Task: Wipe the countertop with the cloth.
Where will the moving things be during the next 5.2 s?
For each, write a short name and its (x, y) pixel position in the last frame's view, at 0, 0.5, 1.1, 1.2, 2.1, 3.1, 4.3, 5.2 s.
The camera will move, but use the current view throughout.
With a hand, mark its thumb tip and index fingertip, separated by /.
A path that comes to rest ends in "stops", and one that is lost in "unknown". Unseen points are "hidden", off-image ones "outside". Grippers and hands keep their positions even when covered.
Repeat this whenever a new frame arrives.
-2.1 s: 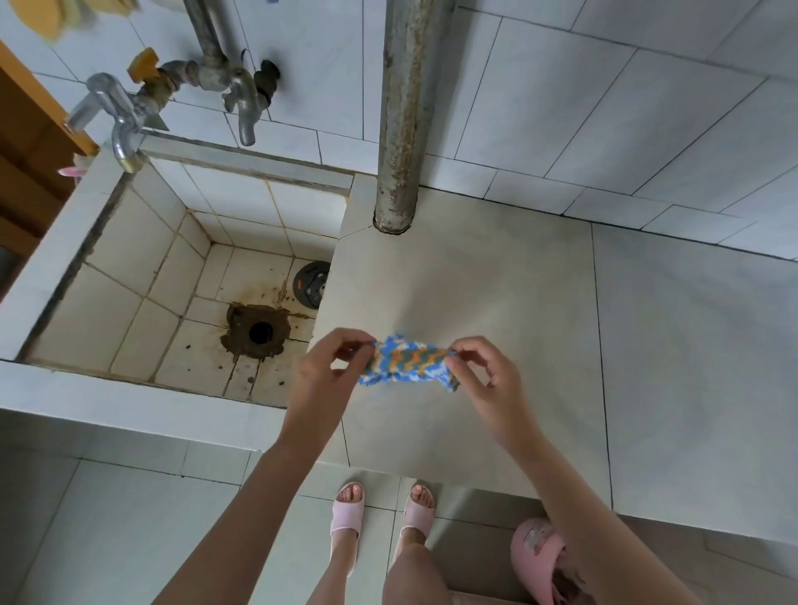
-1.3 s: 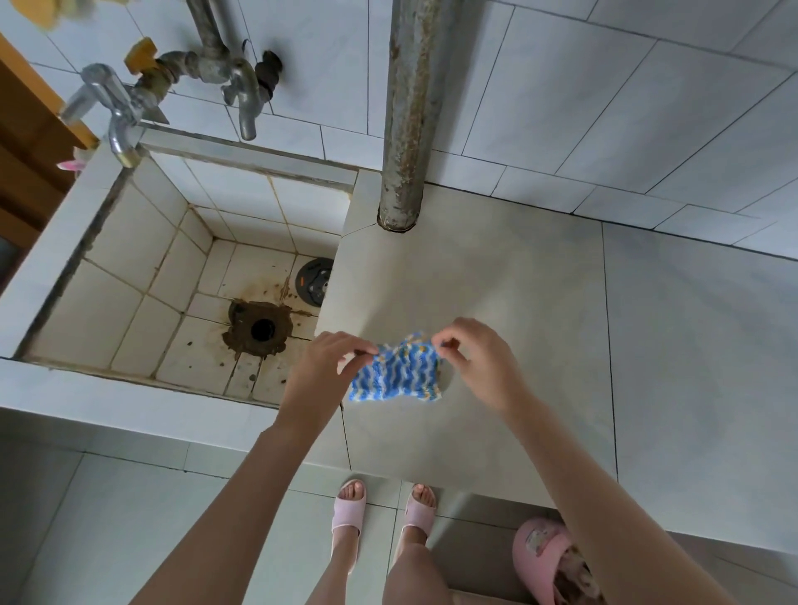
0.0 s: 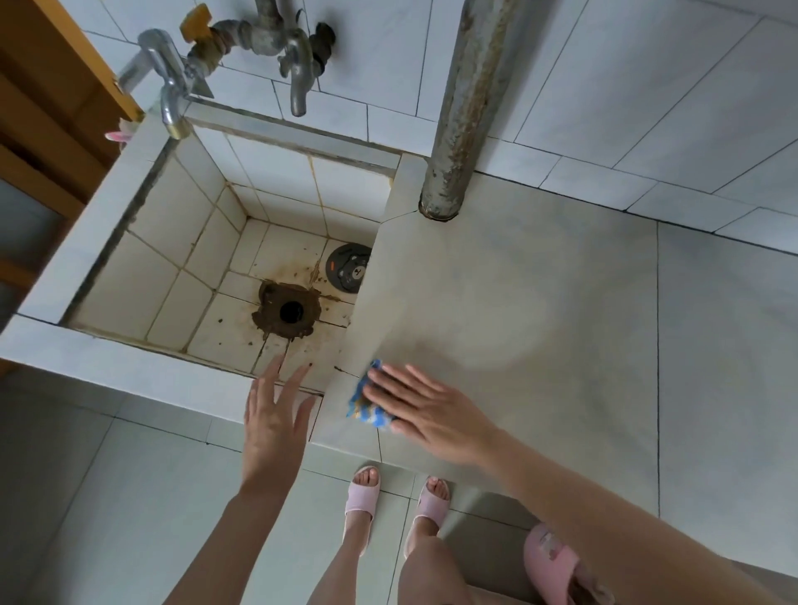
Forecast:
blue, white and orange zigzag cloth: (378, 398) (362, 328) (336, 390) (332, 414) (323, 391) (317, 397) (415, 273) (398, 238)
left hand: (309, 398)/(308, 367) (293, 400)/(283, 372) (294, 400)/(272, 378) (295, 401)/(271, 379) (261, 396)/(267, 380) (253, 404)/(261, 374) (338, 390)/(340, 363) (332, 367)/(338, 356)
right hand: (390, 413)/(373, 378) (363, 336)/(359, 307) (331, 420)/(324, 379) (327, 446)/(318, 404) (300, 422)/(306, 379) (305, 416)/(307, 374) (406, 274)/(412, 246) (395, 237)/(389, 205)

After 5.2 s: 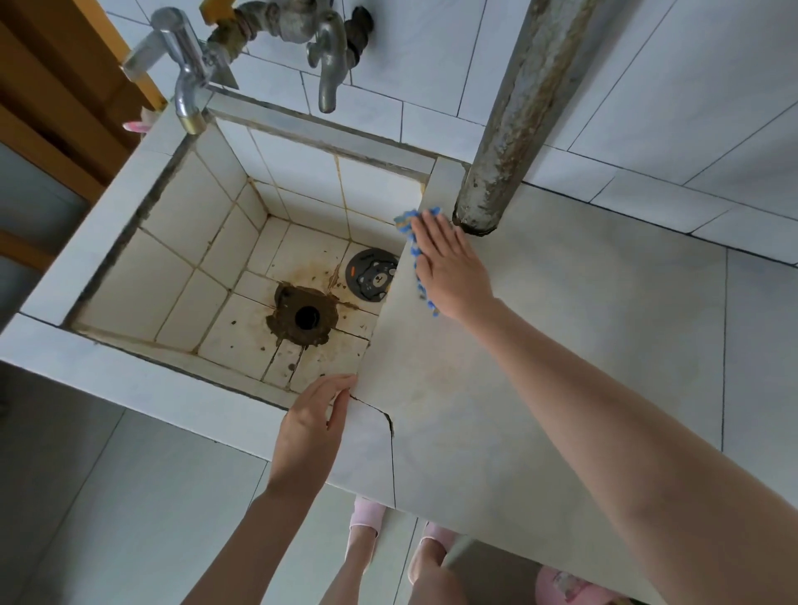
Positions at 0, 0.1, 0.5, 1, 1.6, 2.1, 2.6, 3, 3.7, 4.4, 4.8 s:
blue, white and orange zigzag cloth: (428, 252) (428, 240) (391, 327) (450, 383) (406, 441) (444, 432) (499, 435) (395, 438) (446, 435) (583, 333) (431, 280)
left hand: (347, 395)/(354, 382) (346, 395)/(353, 382) (345, 404)/(354, 382) (341, 411)/(351, 381) (348, 424)/(347, 383) (349, 433)/(345, 384) (349, 432)/(345, 385) (349, 428)/(344, 388) (339, 423)/(348, 383) (407, 394)/(403, 343) (414, 370)/(410, 331)
right hand: (424, 251)/(421, 214) (426, 241)/(423, 205) (390, 348)/(383, 309) (448, 400)/(441, 358) (405, 471)/(399, 425) (440, 452)/(443, 411) (494, 446)/(497, 406) (382, 462)/(390, 419) (428, 453)/(444, 412) (566, 347)/(583, 315) (423, 288)/(424, 254)

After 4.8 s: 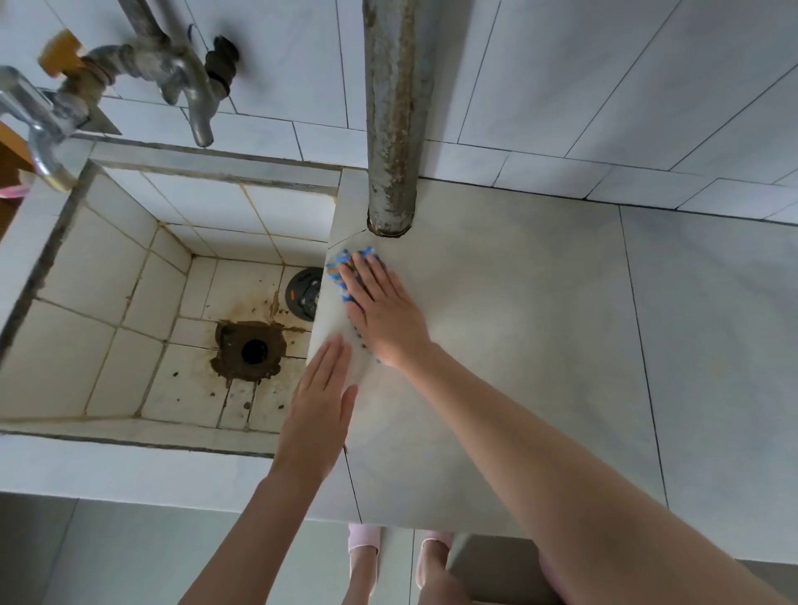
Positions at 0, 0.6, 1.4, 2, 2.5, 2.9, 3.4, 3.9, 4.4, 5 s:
blue, white and orange zigzag cloth: (357, 289) (362, 265) (430, 212) (606, 252) (560, 324) (541, 354) (621, 423) (448, 444) (645, 467) (596, 420)
left hand: (354, 382)/(345, 344) (345, 372)/(346, 346) (406, 338)/(405, 309) (410, 338)/(406, 307) (416, 349)/(414, 314) (417, 370)/(420, 337) (411, 390)/(418, 356) (408, 402)/(410, 367) (430, 415)/(437, 381) (521, 391)/(528, 358)
right hand: (349, 299)/(345, 266) (353, 274)/(356, 244) (423, 216)/(423, 184) (598, 254)/(614, 228) (559, 330)/(561, 305) (538, 361)/(542, 336) (618, 430)/(624, 398) (437, 469)/(446, 426) (645, 480)/(650, 445) (597, 435)/(595, 396)

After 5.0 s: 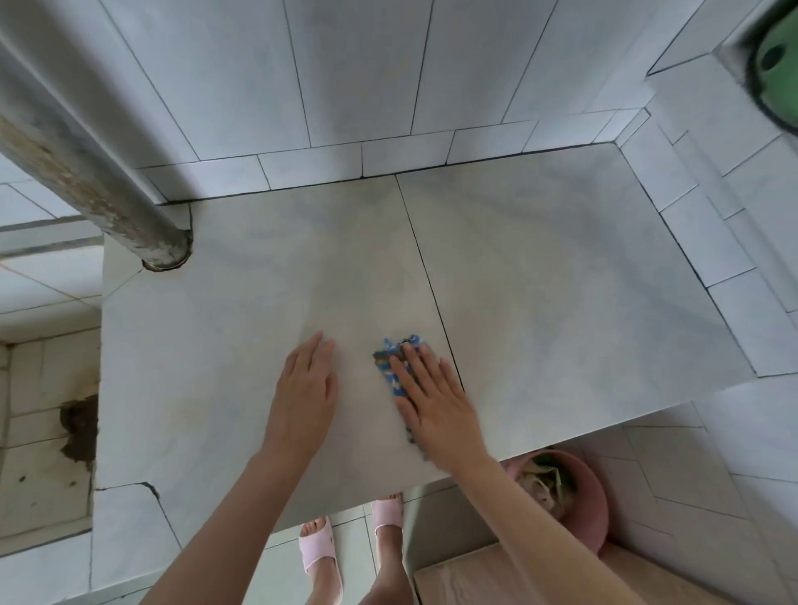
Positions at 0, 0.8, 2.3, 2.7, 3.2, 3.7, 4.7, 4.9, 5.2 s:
blue, white and orange zigzag cloth: (404, 375) (428, 285) (424, 197) (446, 191) (524, 193) (498, 220) (570, 239) (599, 232) (504, 229)
left hand: (325, 375)/(327, 342) (368, 323)/(360, 293) (378, 295)/(363, 267) (378, 295)/(364, 269) (384, 297)/(365, 266) (424, 294)/(405, 258) (448, 290)/(433, 250) (458, 288)/(442, 245) (461, 287)/(443, 243)
right hand: (404, 389)/(402, 354) (427, 288)/(424, 270) (416, 201)/(417, 172) (442, 194)/(439, 169) (515, 195)/(524, 171) (496, 221)/(491, 201) (567, 245)/(565, 235) (590, 235)/(599, 215) (504, 232)/(499, 213)

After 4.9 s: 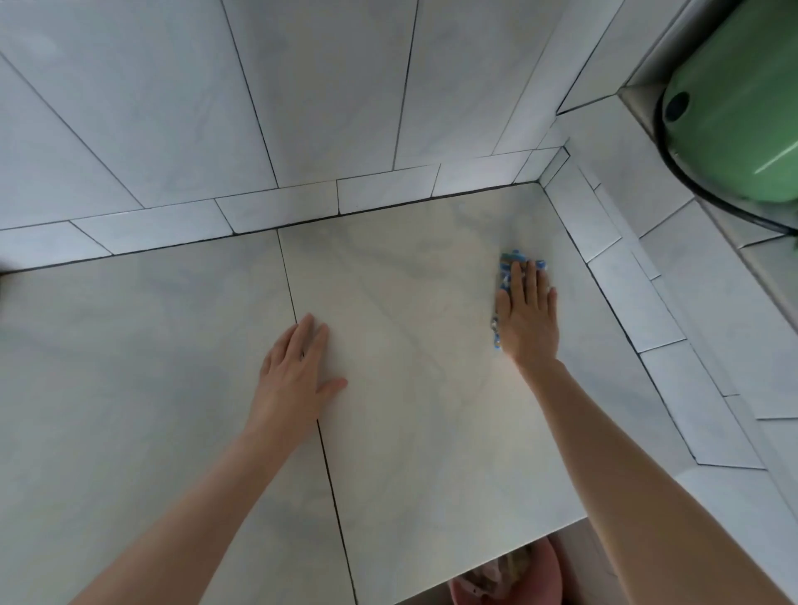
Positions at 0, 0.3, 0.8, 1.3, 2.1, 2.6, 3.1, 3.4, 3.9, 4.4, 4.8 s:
blue, white and orange zigzag cloth: (517, 289) (407, 290) (447, 231) (496, 214) (503, 265) (570, 301) (411, 356) (491, 352) (497, 389) (600, 407) (639, 430)
left hand: (342, 371)/(322, 319) (345, 371)/(324, 316) (350, 358)/(328, 309) (349, 360)/(328, 311) (349, 359)/(327, 310) (362, 365)/(344, 318) (338, 381)/(333, 342) (335, 392)/(332, 351) (339, 415)/(334, 371) (339, 423)/(333, 379) (341, 429)/(335, 385)
right hand: (505, 296)/(519, 269) (403, 296)/(404, 269) (440, 238)/(441, 206) (487, 232)/(485, 208) (492, 270)/(505, 242) (560, 317)/(572, 294) (404, 363)/(408, 333) (483, 368)/(484, 341) (487, 405)/(489, 373) (596, 450)/(594, 418) (631, 461)/(637, 434)

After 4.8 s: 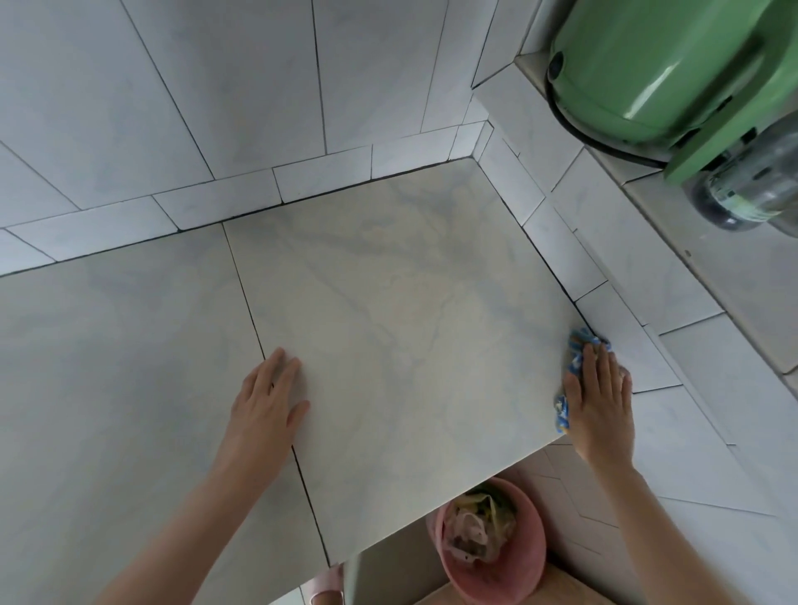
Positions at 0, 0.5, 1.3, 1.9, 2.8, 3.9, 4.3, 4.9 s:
blue, white and orange zigzag cloth: (582, 372) (527, 402) (437, 406) (471, 382) (425, 308) (257, 458) (352, 455) (109, 578)
left hand: (300, 401)/(291, 361) (299, 413)/(291, 371) (274, 435)/(264, 396) (218, 466)/(210, 426) (180, 476)/(178, 439) (78, 558)/(85, 508) (71, 571)/(80, 518) (37, 586)/(17, 539)
right hand: (577, 400)/(582, 376) (516, 431)/(518, 403) (423, 423)/(436, 379) (461, 401)/(475, 364) (411, 315)/(428, 294) (245, 469)/(265, 420) (346, 501)/(343, 443) outside/(102, 544)

